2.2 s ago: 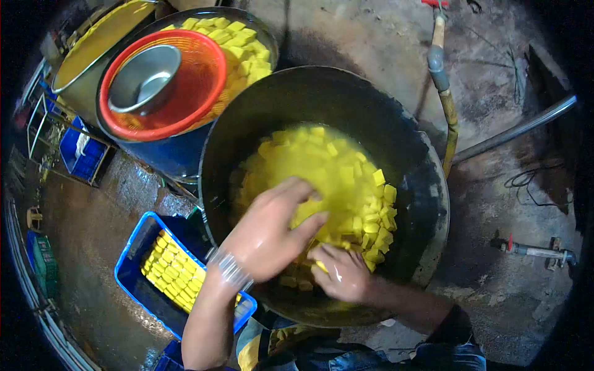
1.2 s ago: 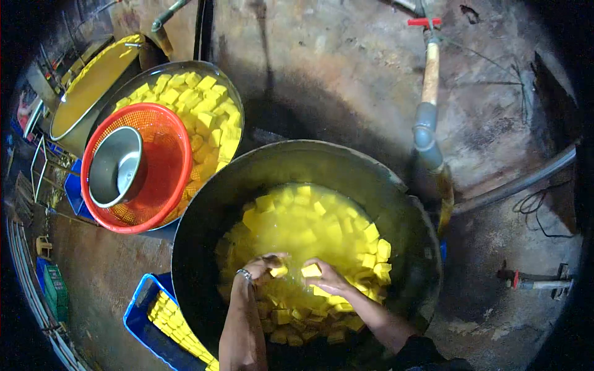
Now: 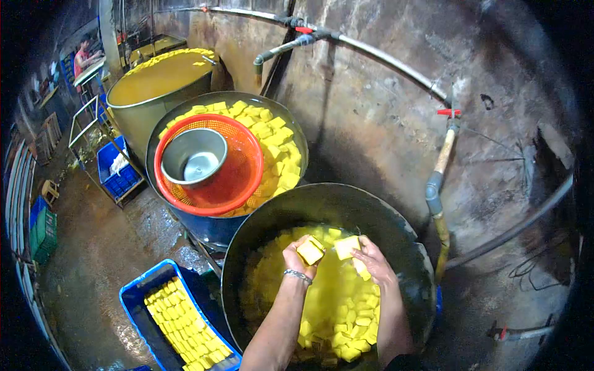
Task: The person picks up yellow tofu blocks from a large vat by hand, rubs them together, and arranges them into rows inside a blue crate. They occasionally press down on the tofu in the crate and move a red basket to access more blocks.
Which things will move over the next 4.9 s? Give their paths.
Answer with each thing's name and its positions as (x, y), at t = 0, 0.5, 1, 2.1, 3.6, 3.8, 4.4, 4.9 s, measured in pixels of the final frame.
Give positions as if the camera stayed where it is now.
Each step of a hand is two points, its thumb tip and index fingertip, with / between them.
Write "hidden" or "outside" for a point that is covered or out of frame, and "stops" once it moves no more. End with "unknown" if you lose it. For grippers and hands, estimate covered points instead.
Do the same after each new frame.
handful of yellow tofu blocks: (312, 250) (220, 336) (201, 358) hidden hidden hidden hidden hidden
handful of yellow tofu blocks: hidden hidden hidden hidden (298, 240) (302, 254) (158, 351) (164, 361)
left hand: (301, 240)/(310, 233) (216, 307)/(233, 290) (191, 360)/(204, 350) (315, 282)/(315, 273) (287, 233)/(296, 226) (293, 245)/(298, 239) (154, 330)/(161, 318) (163, 352)/(168, 344)
right hand: (346, 249)/(347, 244) outside/(200, 361) (194, 359)/(198, 347) (310, 296)/(315, 289) (330, 245)/(332, 235) (341, 246)/(340, 239) outside/(144, 351) outside/(153, 356)

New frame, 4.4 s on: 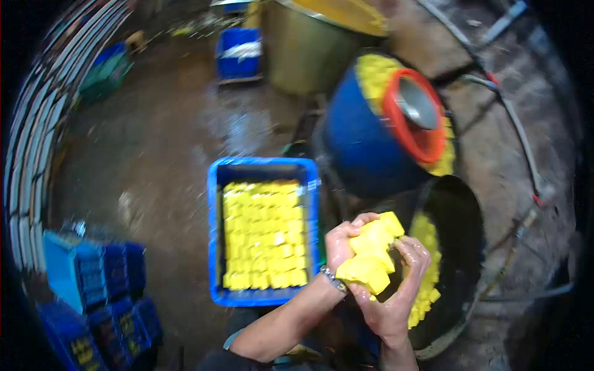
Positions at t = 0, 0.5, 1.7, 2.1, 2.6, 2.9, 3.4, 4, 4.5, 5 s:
handful of yellow tofu blocks: (370, 252) (250, 267) hidden hidden hidden hidden hidden hidden hidden hidden
handful of yellow tofu blocks: hidden hidden hidden hidden (415, 220) (424, 214) (424, 215) (468, 232) (300, 272) (286, 268)
left hand: (355, 227)/(373, 216) (245, 254)/(260, 247) (436, 234)/(436, 218) (410, 225)/(411, 217) (414, 217)/(416, 213) (421, 204)/(426, 202) (421, 205)/(426, 205) (464, 218)/(470, 211) (296, 261)/(302, 250) (274, 259)/(269, 249)
right hand: (356, 282)/(392, 247) (242, 280)/(253, 257) (428, 279)/(432, 271) (412, 265)/(416, 256) (442, 240)/(440, 241) (436, 217)/(437, 220) (429, 224)/(429, 225) (483, 263)/(489, 249) (284, 301)/(295, 277) (291, 276)/(299, 267)

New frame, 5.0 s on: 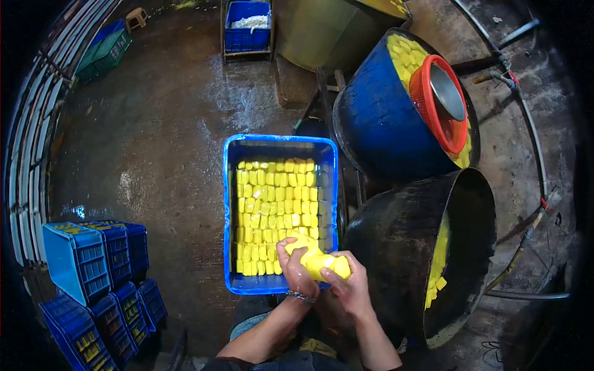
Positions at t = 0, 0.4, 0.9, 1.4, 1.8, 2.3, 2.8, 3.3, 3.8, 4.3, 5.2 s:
handful of yellow tofu blocks: (316, 259) (316, 261) (294, 245) hidden hidden hidden hidden hidden hidden hidden hidden
handful of yellow tofu blocks: hidden hidden hidden hidden hidden hidden hidden (439, 223) (431, 225) (462, 244) (253, 227)
left hand: (301, 249)/(295, 237) (300, 250)/(304, 238) (278, 241)/(300, 237) (290, 242)/(289, 240) (390, 234)/(389, 221) (412, 225)/(411, 218) (396, 227)/(397, 223) (440, 213)/(444, 213) (430, 214)/(432, 217) (457, 226)/(461, 227) (244, 225)/(271, 217)
right hand: (323, 270)/(330, 259) (311, 278)/(331, 259) (285, 256)/(291, 232) (298, 255)/(305, 244) (445, 294)/(447, 287) (407, 257)/(411, 244) (396, 247)/(401, 234) (450, 239)/(458, 236) (422, 261)/(425, 256) (475, 243)/(472, 240) (250, 232)/(257, 215)

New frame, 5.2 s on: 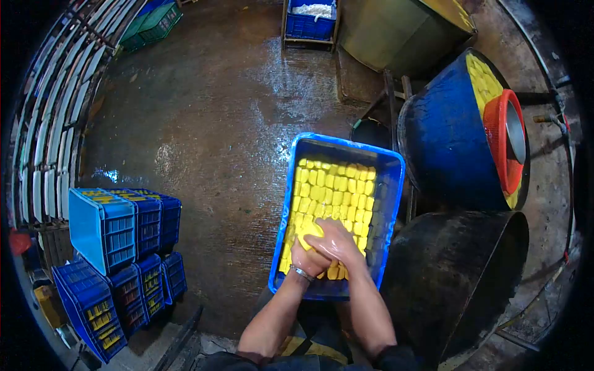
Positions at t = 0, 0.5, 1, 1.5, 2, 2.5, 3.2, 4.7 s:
handful of yellow tofu blocks: hidden hidden hidden hidden (468, 253) (486, 254) (491, 271) (336, 244)
left hand: (302, 230)/(330, 225) (319, 238)/(314, 233) (493, 263)/(495, 247) (441, 257)/(444, 250) (470, 251)/(470, 251) (488, 245)/(490, 245) (490, 257)/(490, 259) (329, 251)/(327, 245)
right hand: (309, 240)/(318, 222) (331, 239)/(338, 229) (466, 313)/(466, 309) (434, 298)/(432, 291) (448, 296)/(452, 281) (460, 279)/(462, 272) (503, 286)/(501, 279) (336, 243)/(349, 234)

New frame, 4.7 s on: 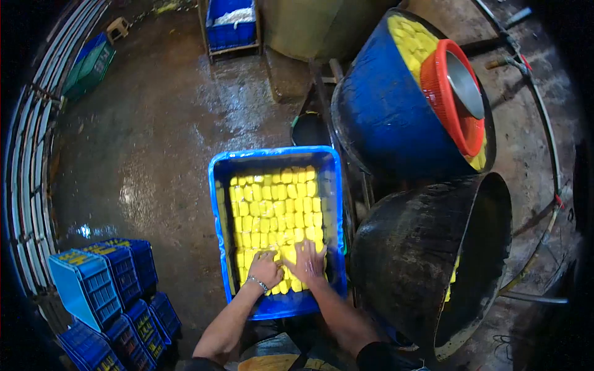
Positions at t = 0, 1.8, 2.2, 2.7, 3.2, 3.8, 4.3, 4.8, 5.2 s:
handful of yellow tofu blocks: hidden (457, 243) (457, 220) (454, 228) (493, 249) (300, 297) (248, 257) hidden hidden
left hand: (281, 266)/(279, 259) (457, 232)/(457, 233) (455, 210)/(459, 211) (456, 215)/(457, 216) (489, 234)/(495, 234) (289, 253)/(317, 247) (243, 270)/(264, 265) (468, 255)/(468, 247) (436, 250)/(435, 241)
right hand: (287, 255)/(299, 243) (458, 249)/(458, 241) (428, 249)/(434, 241) (447, 243)/(444, 241) (502, 261)/(501, 253) (294, 321)/(297, 277) (234, 248)/(242, 233) (462, 327)/(468, 317) (412, 287)/(415, 276)

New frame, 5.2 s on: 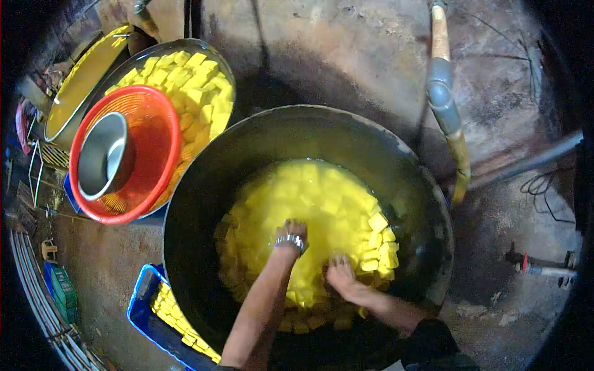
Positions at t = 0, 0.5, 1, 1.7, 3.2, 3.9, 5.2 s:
handful of yellow tofu blocks: hidden hidden (268, 227) (244, 208) (196, 323) hidden hidden
left hand: (304, 238)/(300, 225) (290, 243)/(288, 239) (261, 212)/(268, 202) (224, 204)/(237, 189) (179, 320)/(177, 316) (261, 246)/(253, 216) (247, 173)/(255, 165)
right hand: (335, 273)/(331, 259) (323, 266)/(330, 250) (278, 219)/(278, 200) (305, 216)/(309, 203) (197, 322)/(201, 314) (319, 253)/(308, 238) (309, 190)/(315, 179)

